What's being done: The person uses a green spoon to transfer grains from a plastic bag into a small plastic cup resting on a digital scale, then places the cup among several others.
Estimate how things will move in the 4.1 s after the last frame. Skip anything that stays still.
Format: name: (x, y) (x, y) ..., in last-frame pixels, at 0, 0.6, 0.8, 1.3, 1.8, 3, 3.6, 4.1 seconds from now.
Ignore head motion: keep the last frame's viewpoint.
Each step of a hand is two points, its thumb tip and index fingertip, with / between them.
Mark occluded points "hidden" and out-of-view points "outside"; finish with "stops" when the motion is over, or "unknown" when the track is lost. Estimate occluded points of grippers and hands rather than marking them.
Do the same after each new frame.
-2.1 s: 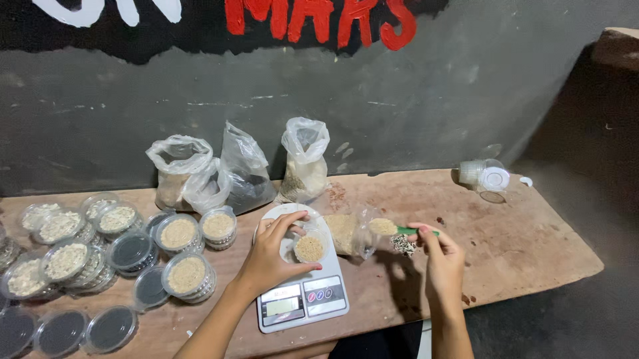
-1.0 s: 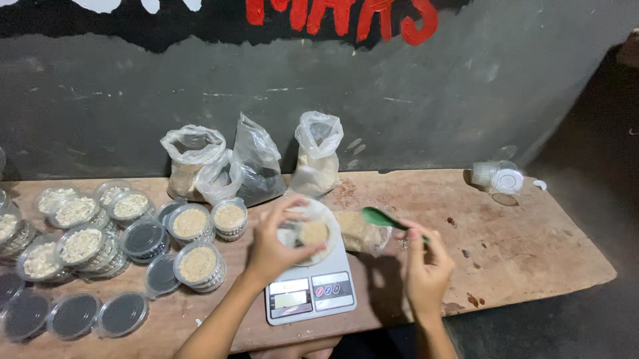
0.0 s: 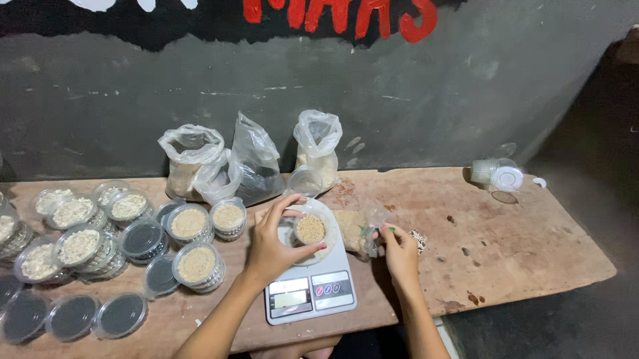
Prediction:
green plastic spoon: (379, 232) (401, 234) (411, 236) (357, 246) (352, 242) (400, 229) (374, 228) (405, 233)
small clear cup with hinged lid: (310, 230) (311, 231) (317, 241) (324, 253) (323, 251) (319, 241) stops
left hand: (325, 248)/(299, 197) (324, 250)/(301, 199) (330, 263)/(315, 207) (335, 279)/(327, 220) (334, 276)/(326, 218) (332, 261)/(318, 212) stops
right hand: (384, 229)/(377, 228) (417, 232)/(405, 232) (432, 236)/(418, 235) (376, 239)/(363, 240) (366, 243)/(355, 240) (421, 228)/(409, 225) (381, 225)/(372, 223) (425, 234)/(412, 232)

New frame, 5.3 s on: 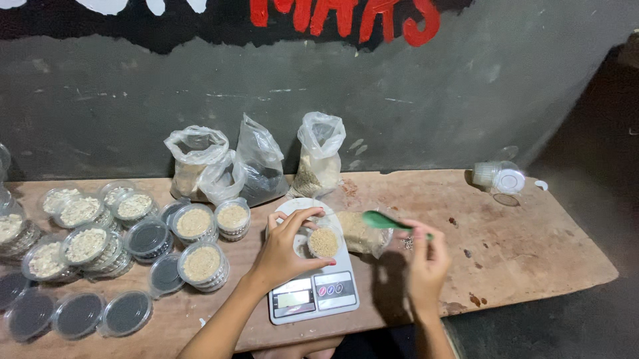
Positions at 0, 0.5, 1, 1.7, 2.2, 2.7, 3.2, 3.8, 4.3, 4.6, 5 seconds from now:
green plastic spoon: (392, 223) (379, 227) (382, 230) (415, 245) (348, 237) (369, 234) (407, 242) (412, 246) (406, 247) (424, 243) (424, 234)
small clear cup with hinged lid: (323, 244) (321, 242) (322, 242) (323, 244) (325, 245) (314, 230) (298, 218) (303, 223) stops
left hand: (334, 266)/(323, 215) (334, 261)/(321, 210) (334, 262)/(321, 211) (336, 266)/(324, 214) (336, 267)/(325, 216) (329, 250)/(311, 203) (310, 230)/(283, 187) (314, 236)/(293, 190) (316, 239)/(295, 195) (310, 228)/(282, 194) (259, 200)/(259, 191)
right hand: (417, 230)/(407, 222) (376, 232)/(376, 234) (388, 232)/(380, 233) (436, 241)/(422, 239) (364, 243)/(355, 239) (385, 258)/(376, 248) (426, 260)/(418, 248) (432, 262)/(422, 252) (426, 263)/(417, 252) (436, 266)/(435, 251) (434, 258)/(432, 239)

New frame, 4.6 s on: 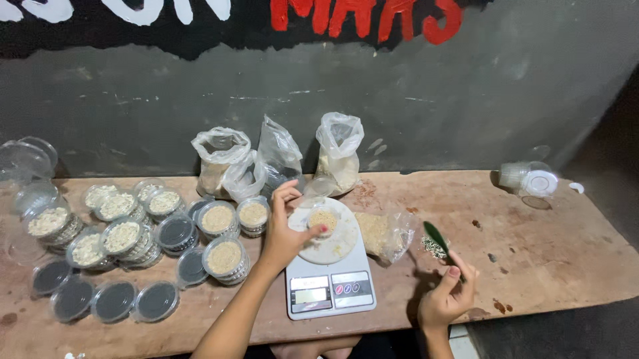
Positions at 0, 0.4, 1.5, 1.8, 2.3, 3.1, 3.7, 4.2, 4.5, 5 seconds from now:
green plastic spoon: (442, 245) (443, 236) (341, 219) (337, 221) (338, 225) (413, 231) (427, 237) (407, 239) (441, 244) (371, 216)
left hand: (326, 226)/(299, 193) (277, 198)/(277, 190) (275, 198)/(282, 192) (277, 197)/(282, 192) stops
right hand: (455, 268)/(454, 254) (453, 260)/(451, 241) (353, 231)/(344, 221) (351, 230)/(340, 221) (350, 233)/(343, 225) (432, 240)/(422, 230) (452, 247)/(440, 236) (422, 252)/(411, 240) (465, 258)/(454, 246) (393, 227)/(378, 217)

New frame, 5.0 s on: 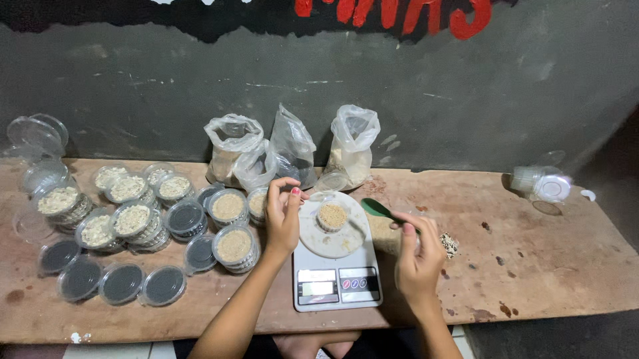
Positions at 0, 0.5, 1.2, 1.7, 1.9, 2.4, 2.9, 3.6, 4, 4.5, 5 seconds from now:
green plastic spoon: (387, 213) (355, 211) (355, 213) (407, 218) (445, 234) (441, 223) (359, 213) (392, 218) (458, 253) (436, 240) (415, 245)
right hand: (410, 226)/(394, 215) (371, 211)/(357, 208) (373, 210)/(359, 209) (434, 223)/(418, 216) (477, 240)/(460, 232) (472, 227)/(454, 220) (375, 214)/(363, 209) (413, 225)/(401, 217) (487, 263)/(472, 254) (466, 249)/(449, 241) (432, 258)/(423, 249)

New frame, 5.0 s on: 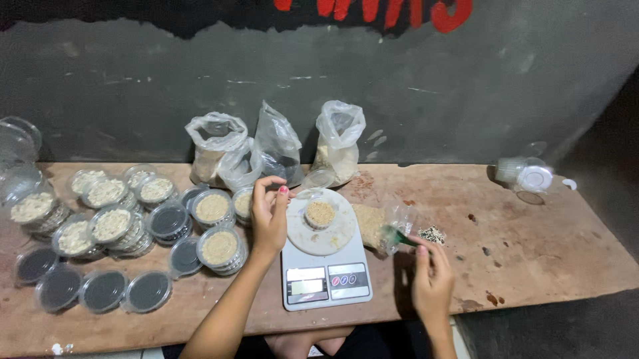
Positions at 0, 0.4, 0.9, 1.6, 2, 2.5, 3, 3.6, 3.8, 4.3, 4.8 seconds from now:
green plastic spoon: (402, 238) (389, 224) (404, 218) (412, 220) stops
small clear cup with hinged lid: (319, 214) (319, 214) (319, 214) (319, 216) (314, 205) (313, 202) (312, 201) (308, 198) (303, 195) (312, 197) (308, 197)
small clear plastic bag of tan grains: (380, 226) (382, 227) (390, 222) (405, 222) stops
left hand: (283, 189)/(282, 183) (282, 188)/(281, 182) (283, 187)/(281, 182) (329, 233)/(300, 181) (328, 215)/(294, 181) (326, 213)/(292, 181) (326, 212)/(290, 182) (319, 206)/(288, 182) (314, 202)/(283, 182) (324, 215)/(289, 181) (323, 211)/(288, 181)
right hand: (420, 251)/(410, 242) (409, 230)/(397, 223) (415, 208)/(412, 210) (341, 186)/(336, 173) (348, 191)/(336, 174) (353, 194)/(331, 168) (359, 189)/(341, 163) (355, 196)/(338, 167) (366, 194)/(340, 163) (370, 190)/(348, 161) (357, 205)/(344, 170)

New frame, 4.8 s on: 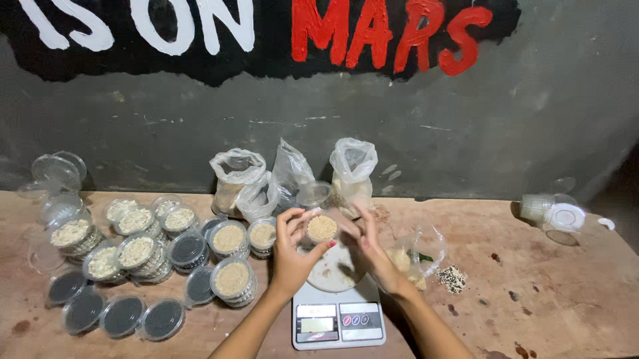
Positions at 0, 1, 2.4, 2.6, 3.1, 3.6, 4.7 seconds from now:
small clear cup with hinged lid: (321, 229) (331, 242) (338, 241) stops
left hand: (335, 244)/(302, 213) (343, 260)/(328, 224) (345, 258)/(336, 233) stops
right hand: (367, 239)/(357, 203) (328, 284)/(336, 216) (348, 243)/(344, 220) (350, 245)/(341, 223) (348, 244)/(343, 228) (341, 247)/(339, 230) (341, 254)/(340, 237)

